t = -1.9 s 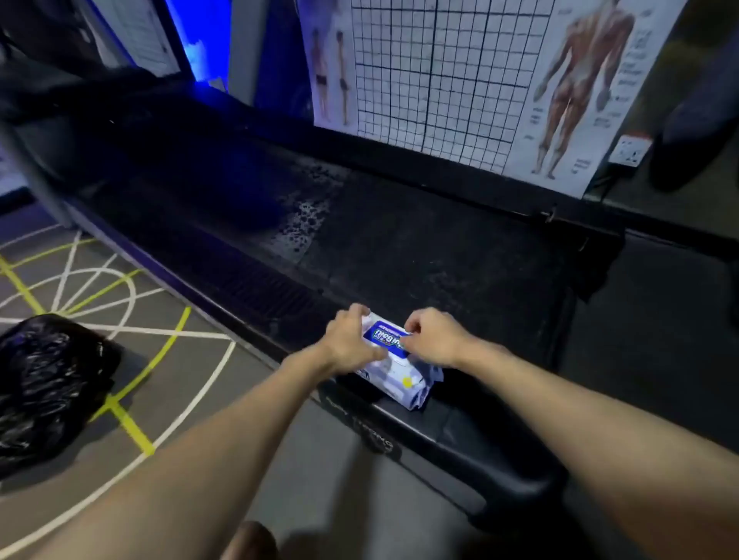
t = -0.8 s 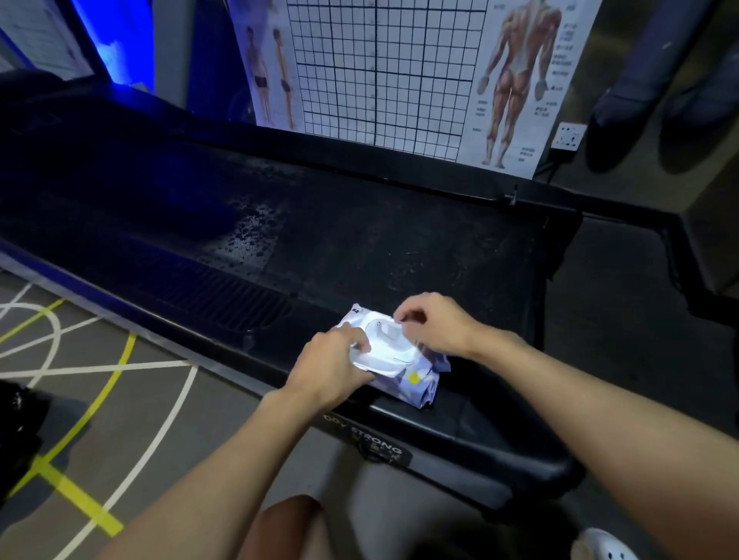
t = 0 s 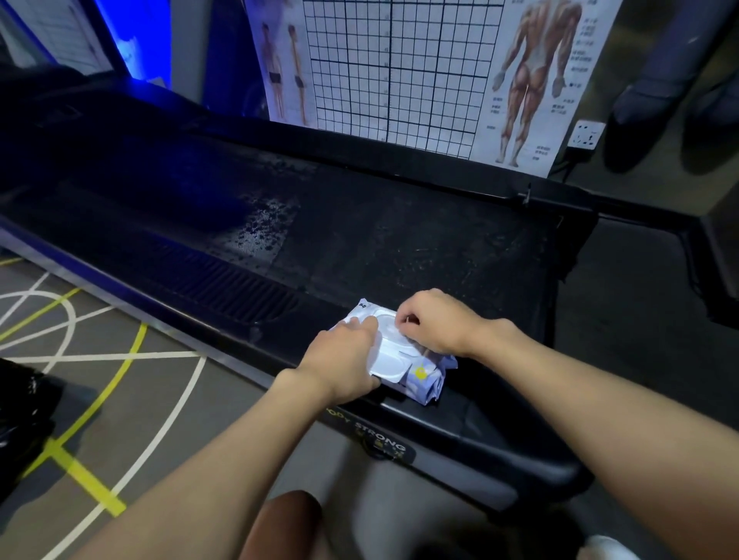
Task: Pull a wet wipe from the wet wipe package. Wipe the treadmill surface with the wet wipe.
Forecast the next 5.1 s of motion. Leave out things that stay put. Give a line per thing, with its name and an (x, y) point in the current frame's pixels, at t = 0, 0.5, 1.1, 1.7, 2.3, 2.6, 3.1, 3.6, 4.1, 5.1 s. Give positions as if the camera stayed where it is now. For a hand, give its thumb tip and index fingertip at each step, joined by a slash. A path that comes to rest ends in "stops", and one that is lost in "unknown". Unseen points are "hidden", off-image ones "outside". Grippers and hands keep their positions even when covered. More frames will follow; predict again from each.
white and blue wet wipe package: (398, 353) (398, 354) (400, 354) (398, 353) (396, 358) (397, 358) (393, 361) (384, 361) stops
white wet wipe: hidden (397, 324) (396, 280) (458, 371) (451, 357) (463, 359) (459, 372) (473, 306) outside outside
left hand: (377, 369)/(370, 338) (378, 372)/(381, 327) (393, 356)/(388, 329) (391, 355)/(381, 331) (391, 334)/(376, 324) (404, 328)/(385, 299) (389, 322)/(372, 309) (422, 261)/(418, 266) outside outside
right hand: (407, 323)/(408, 338) (410, 297)/(404, 309) (435, 236)/(427, 246) (425, 346)/(393, 341) (427, 314)/(407, 309) (409, 309)/(416, 331) (412, 326)/(401, 330) (441, 253)/(439, 260) outside outside

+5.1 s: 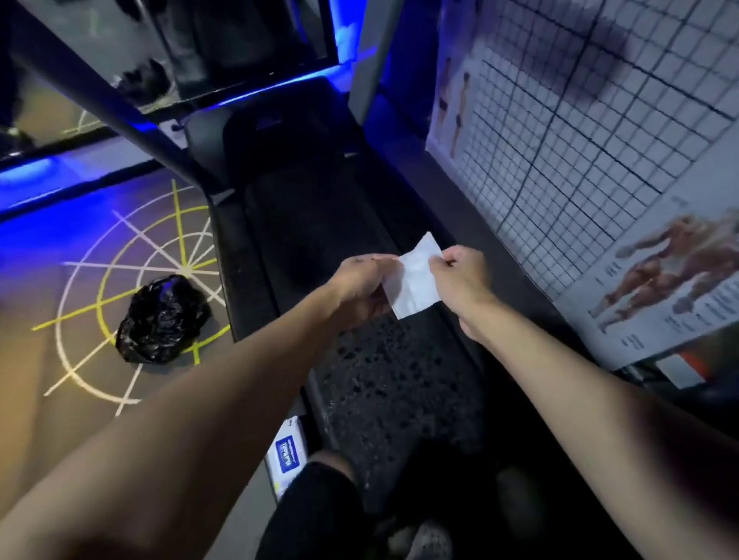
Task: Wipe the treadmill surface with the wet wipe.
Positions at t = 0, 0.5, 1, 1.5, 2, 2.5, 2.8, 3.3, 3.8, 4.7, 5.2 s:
white wet wipe: (413, 277) (353, 167) (301, 84) (276, 95) (293, 158) (273, 156) (259, 163) (263, 162) (291, 142) (294, 139) (313, 144)
left hand: (397, 269)/(404, 269) (335, 169)/(341, 169) (259, 81)/(267, 81) (243, 95)/(248, 93) (276, 168)/(269, 167) (279, 195)/(262, 179) (278, 193)/(259, 179) (280, 195)/(264, 178) (289, 189)/(282, 168) (299, 186)/(281, 168) (298, 186)/(282, 168)
right hand: (436, 259)/(431, 270) (357, 157)/(354, 154) (302, 70)/(298, 75) (277, 85)/(275, 80) (293, 152)/(291, 149) (270, 168)/(267, 160) (263, 172)/(256, 166) (266, 170)/(260, 163) (285, 155)/(288, 144) (293, 150)/(293, 141) (309, 157)/(313, 146)

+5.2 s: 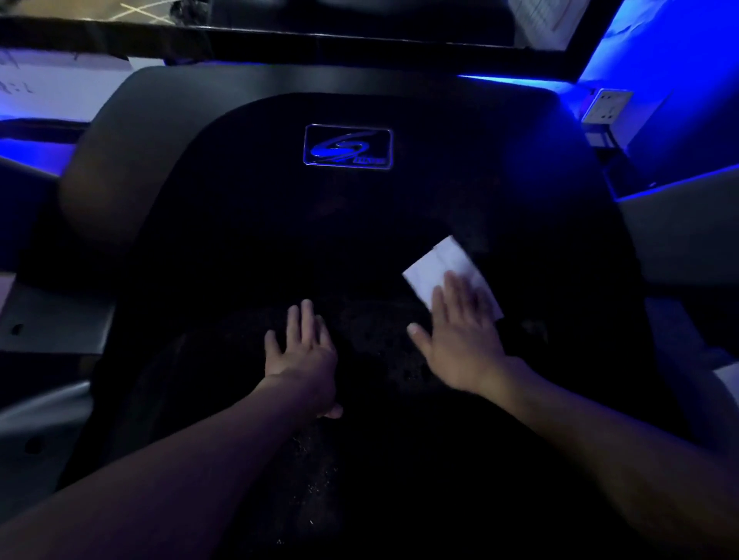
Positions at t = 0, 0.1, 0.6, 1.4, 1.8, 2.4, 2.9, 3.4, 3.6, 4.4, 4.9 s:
white wet wipe: (449, 281) (447, 287) (414, 310) (259, 331) (196, 350) (252, 348) (345, 331) (441, 331) (442, 341) (462, 355) (402, 374)
left hand: (336, 412)/(316, 314) (336, 411)/(324, 314) (312, 422)/(291, 330) (240, 436)/(180, 362) (235, 434)/(190, 395) (246, 425)/(213, 371) (321, 432)/(258, 369) (393, 449)/(322, 374) (390, 440)/(353, 366) (382, 480)/(336, 376) (331, 472)/(282, 387)
right hand: (415, 319)/(444, 279) (416, 324)/(445, 286) (378, 347)/(412, 305) (226, 362)/(243, 317) (179, 394)/(168, 345) (228, 383)/(232, 341) (315, 363)/(325, 320) (410, 356)/(420, 316) (420, 367)/(425, 325) (432, 376)/(443, 335) (375, 413)/(378, 361)

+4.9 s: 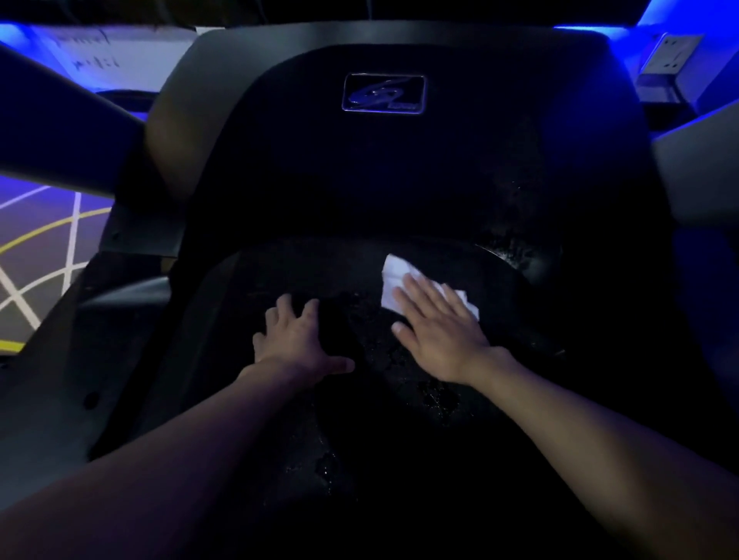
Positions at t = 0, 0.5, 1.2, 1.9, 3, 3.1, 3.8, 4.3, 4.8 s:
white wet wipe: (420, 291) (403, 273) (348, 277) (243, 303) (271, 291) (259, 322) (357, 319) (434, 300) (468, 337)
left hand: (353, 363)/(316, 295) (313, 360)/(255, 306) (281, 362)/(230, 308) (258, 375)/(240, 341) (252, 388)/(213, 351) (253, 388)/(218, 348) (308, 402)/(286, 346) (361, 411)/(322, 339) (410, 449)/(369, 348)
right hand: (394, 320)/(400, 281) (375, 314)/(374, 273) (324, 312)/(326, 273) (226, 338)/(219, 303) (242, 331)/(240, 289) (244, 369)/(232, 327) (346, 368)/(335, 323) (403, 338)/(404, 294) (455, 378)/(447, 328)

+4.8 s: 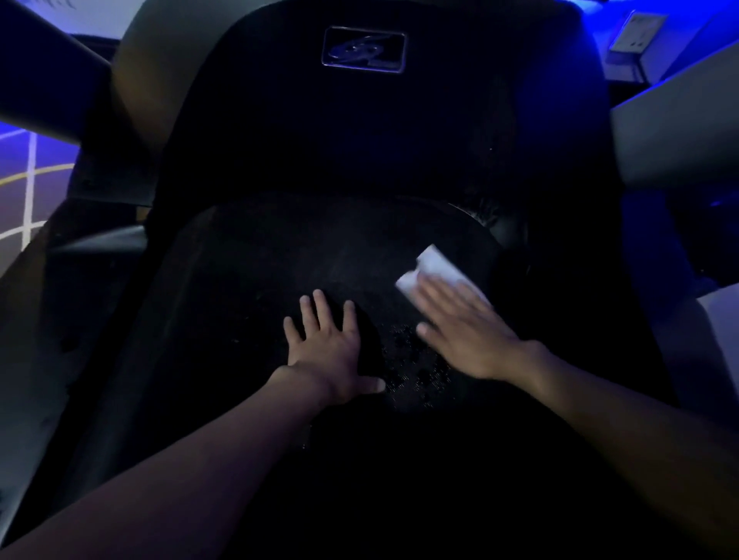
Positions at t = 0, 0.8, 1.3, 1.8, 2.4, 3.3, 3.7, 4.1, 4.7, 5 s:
white wet wipe: (436, 283) (476, 302) (457, 303) (460, 296) (427, 300) (346, 311) (335, 284) (280, 302) (253, 295) (243, 288)
left hand: (382, 383)/(345, 296) (398, 408)/(362, 309) (392, 407)/(362, 307) (398, 401)/(367, 335) (327, 406)/(287, 341) (250, 394)/(222, 339) (251, 388)/(215, 351) (233, 422)/(192, 354) (228, 413)/(170, 367) (225, 413)/(145, 361)
right hand: (423, 319)/(418, 277) (431, 311)/(454, 284) (439, 343)/(439, 298) (425, 325)/(435, 284) (396, 331)/(406, 289) (335, 360)/(331, 308) (308, 323)/(316, 279) (255, 359)/(257, 304) (228, 350)/(226, 299) (218, 341)/(221, 291)

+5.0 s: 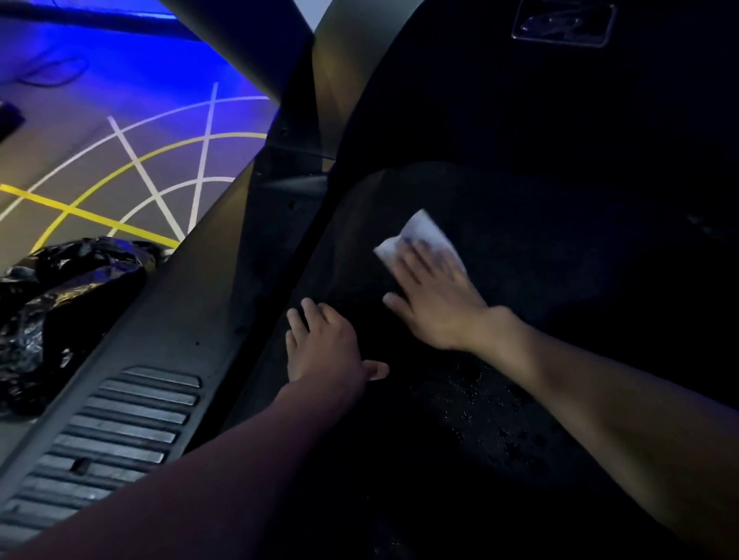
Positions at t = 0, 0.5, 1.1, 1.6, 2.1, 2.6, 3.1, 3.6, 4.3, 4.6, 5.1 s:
white wet wipe: (417, 247) (388, 235) (357, 242) (365, 272) (430, 275) (479, 304) (540, 319) (630, 328) (693, 375) (676, 402) (670, 400)
left hand: (383, 365)/(317, 299) (381, 363)/(316, 302) (381, 361)/(319, 301) (381, 360)/(318, 301) (388, 361)/(348, 300) (445, 397)/(393, 308) (511, 418)/(463, 322) (527, 435)/(530, 344) (566, 477)/(548, 356) (545, 501)/(540, 369) (550, 505)/(525, 385)
right hand: (387, 294)/(391, 248) (369, 273)/(366, 234) (338, 276)/(337, 242) (353, 313)/(350, 264) (403, 326)/(403, 280) (471, 357)/(457, 304) (513, 377)/(509, 320) (617, 381)/(597, 323) (657, 426)/(653, 363) (650, 468)/(636, 397) (618, 461)/(625, 387)

